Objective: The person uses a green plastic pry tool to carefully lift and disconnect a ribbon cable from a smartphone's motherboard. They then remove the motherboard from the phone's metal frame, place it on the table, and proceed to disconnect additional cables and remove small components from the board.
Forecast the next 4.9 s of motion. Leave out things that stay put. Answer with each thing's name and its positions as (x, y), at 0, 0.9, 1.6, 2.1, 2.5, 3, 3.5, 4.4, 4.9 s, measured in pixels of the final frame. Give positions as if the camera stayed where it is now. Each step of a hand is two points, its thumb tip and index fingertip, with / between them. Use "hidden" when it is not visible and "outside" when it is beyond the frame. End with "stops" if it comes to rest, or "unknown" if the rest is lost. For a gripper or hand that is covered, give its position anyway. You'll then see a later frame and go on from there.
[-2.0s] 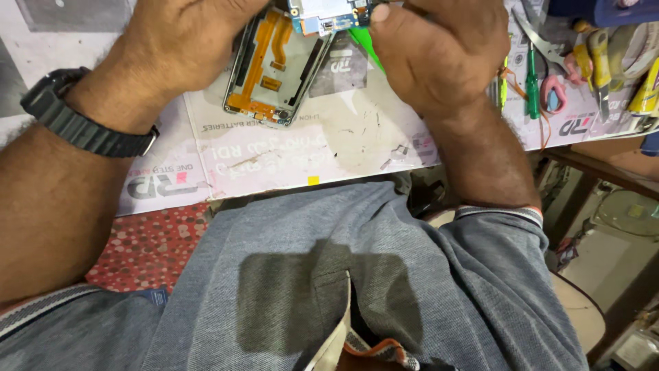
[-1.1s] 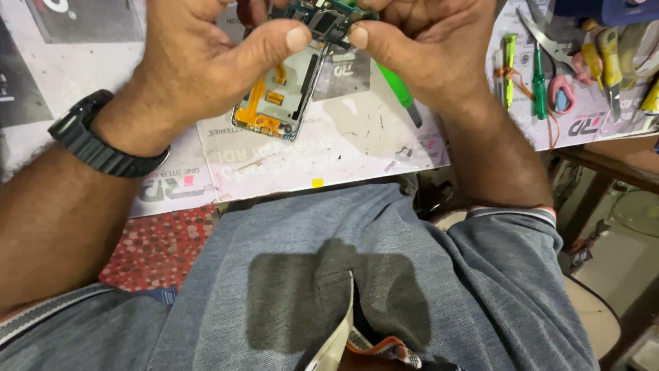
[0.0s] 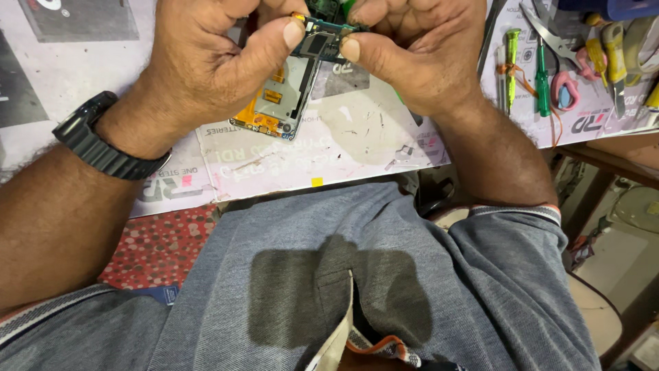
blue smartphone motherboard: (323, 38) (325, 44) (323, 53) (323, 46) (322, 45) (320, 45) (320, 46) (324, 41) (323, 29)
metal phone frame with orange ribbon cable: (281, 76) (281, 76) (281, 76) (281, 76) (281, 76) (281, 76) (281, 76) (281, 76) (297, 76)
left hand: (288, 24)/(293, 34) (294, 25)/(285, 41) (305, 31)/(281, 53) (301, 24)/(284, 47) (288, 23)/(284, 43) (288, 17)/(281, 43) (291, 18)/(274, 50) (271, 5)/(267, 41) (308, 76)/(253, 23)
right hand: (350, 44)/(364, 25) (357, 45)/(365, 18) (342, 47)/(353, 34) (348, 45)/(363, 27) (354, 46)/(366, 22) (349, 49)/(360, 20) (347, 46)/(357, 20) (357, 43)/(409, 56) unknown

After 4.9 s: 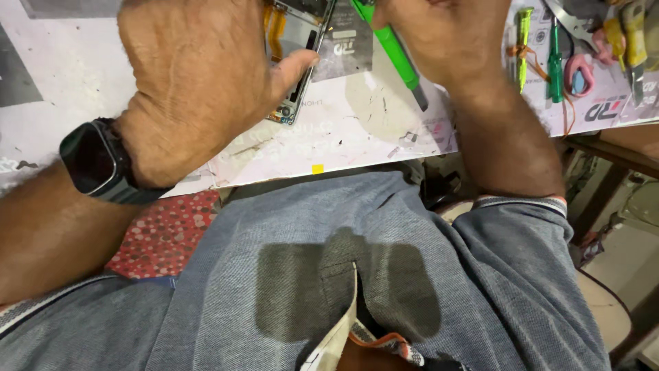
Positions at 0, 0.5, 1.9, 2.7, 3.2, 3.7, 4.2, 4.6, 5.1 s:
blue smartphone motherboard: (320, 8) outside (323, 6) outside outside outside outside (303, 0) (305, 11)
metal phone frame with orange ribbon cable: (290, 57) (298, 58) (281, 51) (277, 36) (275, 38) (274, 40) (284, 36) (290, 27) (294, 35)
left hand: (306, 59)/(246, 2) (313, 82)/outside (258, 11)/(263, 15) (257, 26)/(264, 29) outside/(297, 10) outside/(290, 14) outside (273, 2)/outside (274, 23)/outside

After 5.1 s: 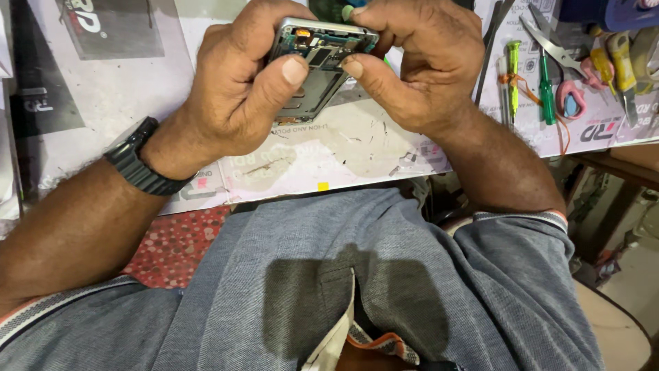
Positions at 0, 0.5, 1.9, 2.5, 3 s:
left hand: (297, 64)/(307, 32) (293, 55)/(308, 21) (293, 66)/(298, 36) (290, 52)/(301, 37) (295, 56)/(298, 35)
right hand: (347, 57)/(363, 17) (352, 57)/(364, 24) (336, 56)/(345, 38) (340, 62)/(347, 48) (335, 63)/(342, 52)

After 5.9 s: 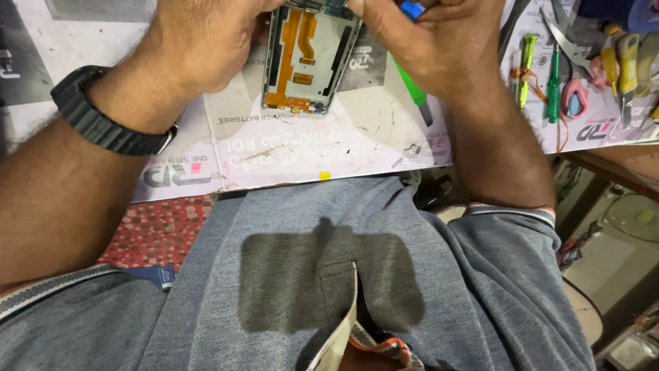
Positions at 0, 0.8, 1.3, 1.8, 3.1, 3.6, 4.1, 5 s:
blue smartphone motherboard: hidden outside hidden hidden (400, 5) (372, 96) (343, 99) (343, 99)
metal phone frame with orange ribbon cable: hidden (309, 42) (309, 37) (309, 39) (298, 50) (302, 46) (307, 42) (310, 59)

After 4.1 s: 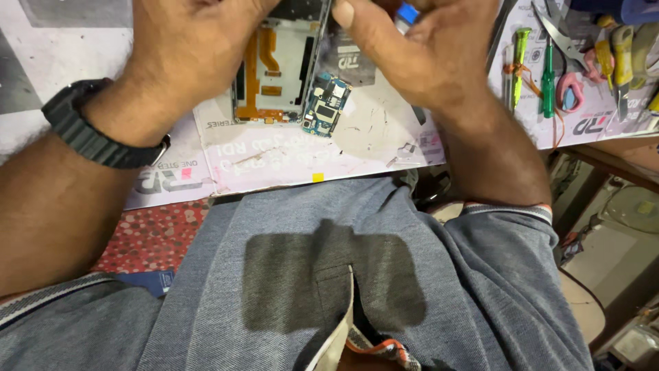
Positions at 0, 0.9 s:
metal phone frame with orange ribbon cable: (281, 48) (287, 66)
right hand: (337, 11)/(362, 30) (328, 4)/(332, 31)

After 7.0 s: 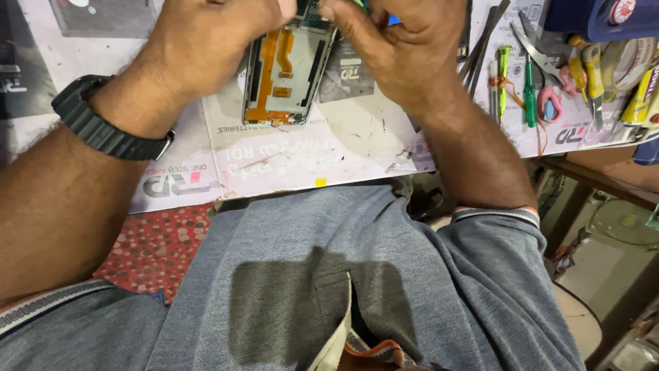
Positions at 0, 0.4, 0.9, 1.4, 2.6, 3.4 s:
blue smartphone motherboard: (307, 10) (305, 10) (311, 15) (309, 20) (301, 23) outside
metal phone frame with orange ribbon cable: (289, 57) (288, 56) (292, 59) (294, 60) (294, 65) (300, 48)
left hand: (277, 9)/(273, 18) outside/(280, 16) (288, 1)/(278, 33) (289, 10)/(289, 37) outside/(263, 24) (292, 25)/outside
right hand: outside/(372, 31) (333, 0)/(358, 13) (341, 6)/(340, 29) (342, 13)/(337, 17) (334, 31)/(370, 44) (329, 25)/(379, 22)

